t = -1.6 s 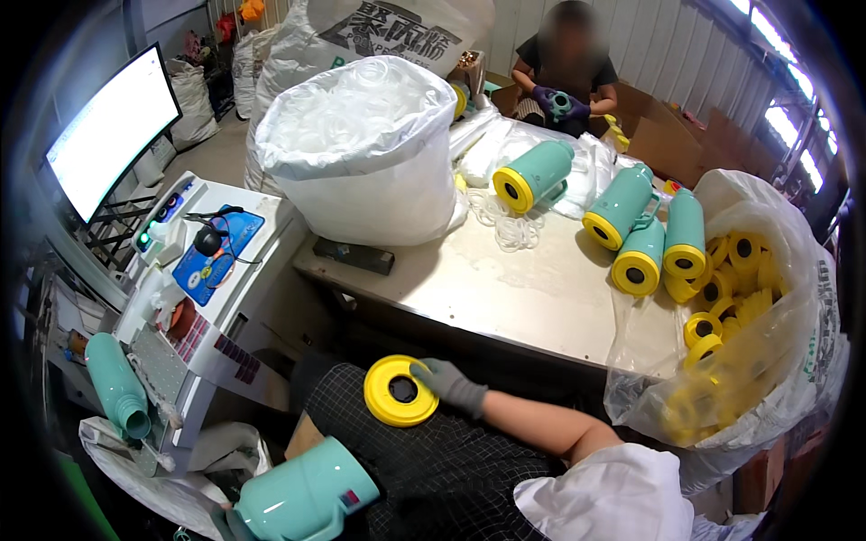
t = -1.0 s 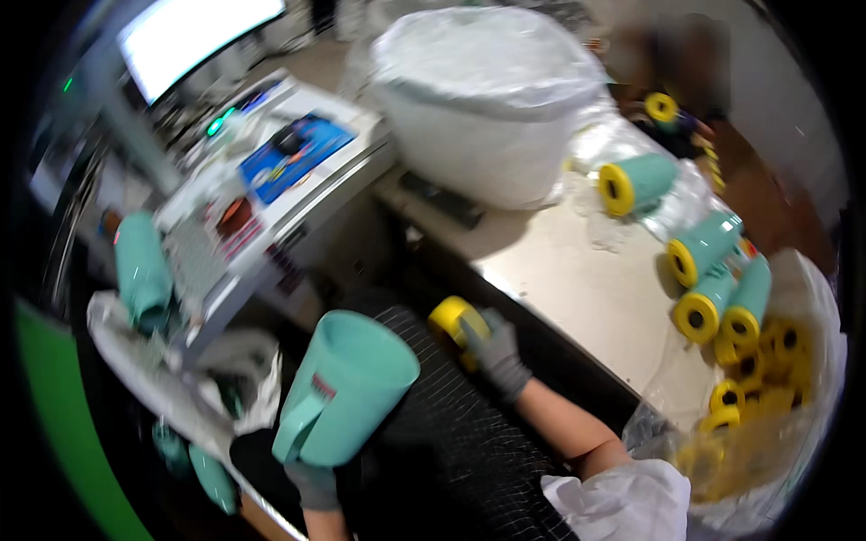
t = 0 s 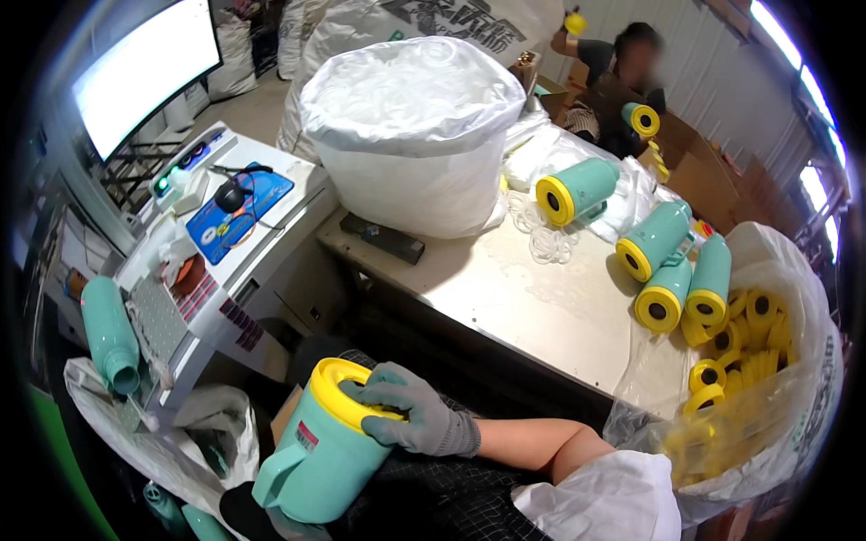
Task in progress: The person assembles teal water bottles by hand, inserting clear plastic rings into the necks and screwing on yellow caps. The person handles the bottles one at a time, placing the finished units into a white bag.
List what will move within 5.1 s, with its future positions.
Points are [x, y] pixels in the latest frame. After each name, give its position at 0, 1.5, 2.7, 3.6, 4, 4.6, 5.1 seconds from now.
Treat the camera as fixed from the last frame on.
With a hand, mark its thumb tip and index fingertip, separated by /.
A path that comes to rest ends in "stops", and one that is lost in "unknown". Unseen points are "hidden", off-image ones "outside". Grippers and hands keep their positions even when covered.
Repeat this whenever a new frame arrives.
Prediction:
teal bottle with handle: [322, 453] [549, 247] [537, 142] stops
yellow screw cap: [355, 395] hidden hidden hidden [523, 159] stops
bunch of clear plastic rings: hidden hidden [395, 104] [413, 28] [440, 7] [560, 102] [510, 241]
left hand: [271, 500]/[269, 477] [356, 445]/[333, 409] [337, 437]/[336, 431] [330, 442]/[337, 444] [331, 443]/[334, 441] [337, 441]/[340, 436] [348, 441]/[348, 435]
right hand: [364, 431]/[350, 397] [547, 286]/[536, 268] [417, 124]/[399, 89] [421, 43]/[428, 23] [436, 24]/[445, 4] [556, 102]/[564, 85] [509, 253]/[504, 224]

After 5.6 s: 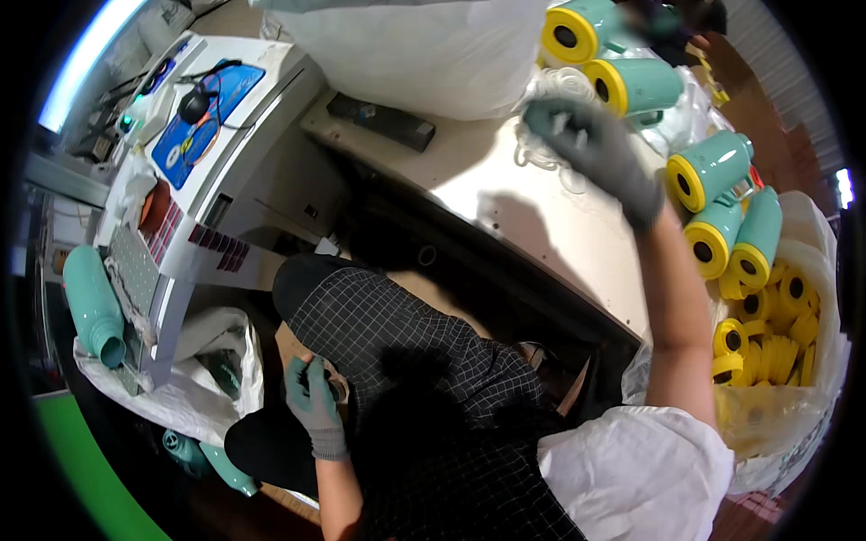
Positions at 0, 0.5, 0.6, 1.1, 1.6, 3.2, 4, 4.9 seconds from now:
clear plastic ring: [426, 256] [415, 254] [414, 254] [409, 254] [557, 160] [527, 164] stops
left hand: [320, 356]/[321, 352] [383, 369]/[364, 351] [382, 375]/[363, 355] [387, 377]/[363, 358] [391, 356]/[370, 338] [398, 344]/[388, 335] stops
right hand: [552, 146]/[540, 135] [421, 292]/[423, 278] [414, 292]/[416, 282] [400, 283]/[404, 278] [551, 173]/[562, 173] outside outside unknown

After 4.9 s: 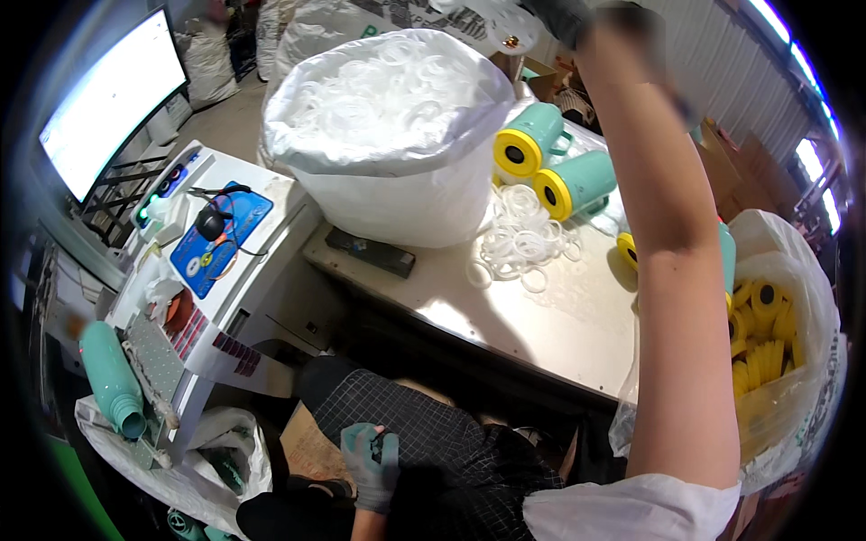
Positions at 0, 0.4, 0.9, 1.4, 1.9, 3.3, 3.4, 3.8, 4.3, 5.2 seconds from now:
bunch of clear plastic rings: [498, 19] [529, 189] [509, 207] stops
teal bottle with yellow cap: [668, 285] [668, 285] [668, 285] [668, 285] [668, 285] [663, 272] [668, 242] [634, 177] stops
teal bottle with yellow cap: [727, 260] [727, 260] [727, 260] [727, 260] [727, 260] [727, 260] [727, 260] [727, 260] [692, 256] [667, 171]
clear plastic bag of yellow caps: [771, 338] [771, 338] [771, 338] [771, 338] [771, 338] [771, 338] [771, 338] [771, 338] [771, 338] [745, 351]
left hand: [390, 438]/[381, 430] [387, 442]/[379, 434] [387, 440]/[379, 435] [389, 439]/[381, 432] [385, 437]/[380, 432] [378, 435]/[374, 436] [377, 435]/[372, 437] [366, 433]/[361, 438] stops
right hand: outside [537, 171]/[546, 153] [499, 209]/[497, 179] [500, 159]/[505, 134] [519, 152]/[530, 128] [668, 297]/[682, 271] [670, 276]/[688, 251] [640, 251]/[660, 220] [679, 274]/[705, 269] [685, 345]/[690, 337]

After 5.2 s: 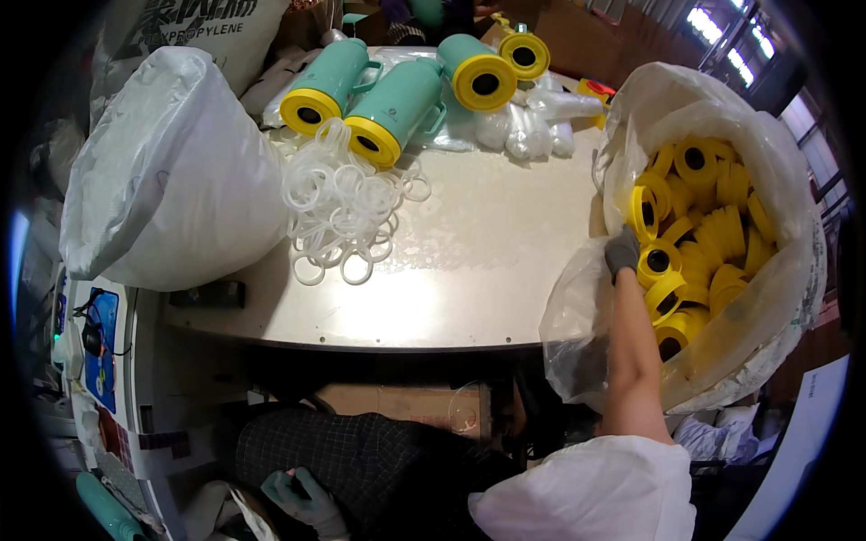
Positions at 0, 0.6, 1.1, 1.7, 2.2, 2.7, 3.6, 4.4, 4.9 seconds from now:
clear plastic bag of yellow caps: [697, 237] [700, 268] hidden hidden hidden outside stops
left hand: [293, 473]/[291, 473] [296, 463]/[290, 463] [294, 506]/[276, 506] outside outside [342, 522]/[264, 514] outside outside [319, 522]/[249, 506]
right hand: [617, 239]/[622, 227] [537, 258]/[559, 235] [319, 356]/[303, 329] [285, 521]/[272, 519] [300, 511]/[258, 483] [303, 494]/[289, 490] outside [246, 496]/[238, 490] [361, 281]/[365, 268]

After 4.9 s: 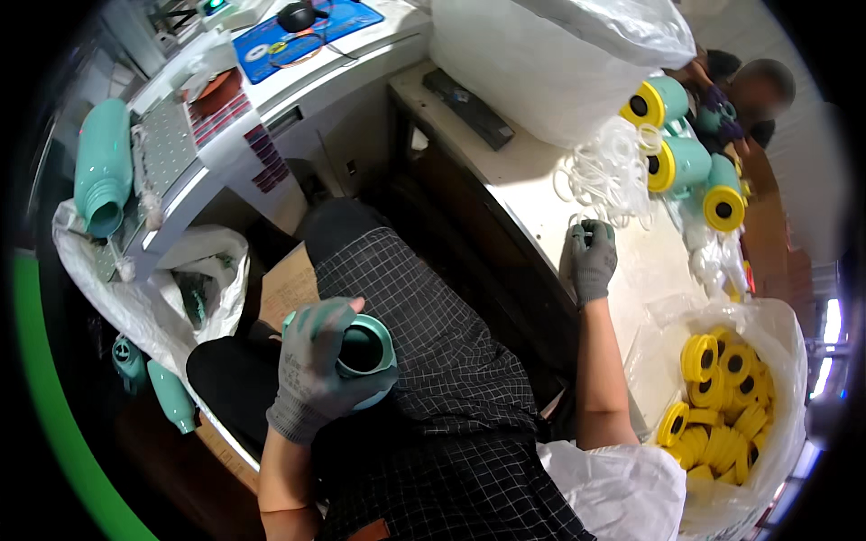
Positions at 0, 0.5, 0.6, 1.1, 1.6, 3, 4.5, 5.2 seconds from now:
teal bottle with handle: [345, 358] [317, 364] [316, 370] [304, 368] [313, 383] [423, 253] [378, 150] [101, 173]
teal bottle with handle: [104, 165] [104, 165] [104, 165] [104, 165] [104, 165] [104, 165] [90, 176] [278, 421]
left hand: [387, 368]/[356, 298] [370, 376]/[340, 353] [368, 377]/[334, 362] [310, 362]/[309, 333] [321, 341]/[321, 320] [255, 190]/[232, 177] [119, 225]/[106, 193] [290, 404]/[234, 370]
right hand: [575, 228]/[582, 223] [364, 379]/[351, 344] [364, 394]/[347, 352] [339, 396]/[336, 368] [339, 398]/[345, 373] [468, 344]/[516, 265] [450, 266]/[517, 157] [128, 225]/[90, 202]

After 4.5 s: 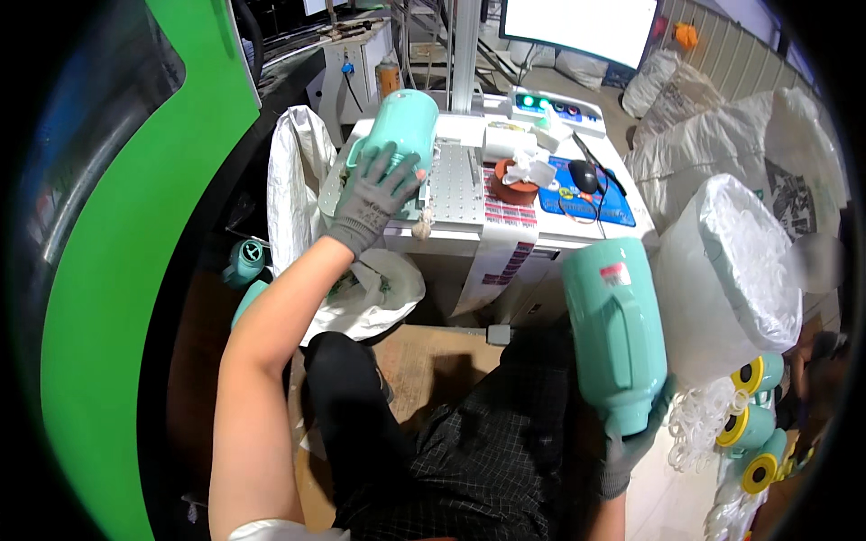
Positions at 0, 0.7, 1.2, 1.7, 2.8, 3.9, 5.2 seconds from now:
teal bottle with handle: [616, 331] [402, 147] stops
teal bottle with handle: [399, 138] [414, 433] [420, 430] [402, 394] [428, 373] [469, 411] hidden
yellow screw cap: hidden hidden hidden hidden [557, 424] [553, 396] hidden
left hand: [393, 197]/[414, 170] [434, 431]/[410, 377] [389, 413]/[382, 368] [360, 337]/[361, 315] [359, 353]/[375, 344] [372, 388]/[393, 391] [322, 380]/[303, 365]
right hand: [606, 420]/[668, 380] [396, 204]/[386, 155] [408, 282]/[416, 234] [658, 510]/[677, 507] [574, 431]/[595, 420] [554, 427]/[560, 392] [470, 471]/[434, 448]

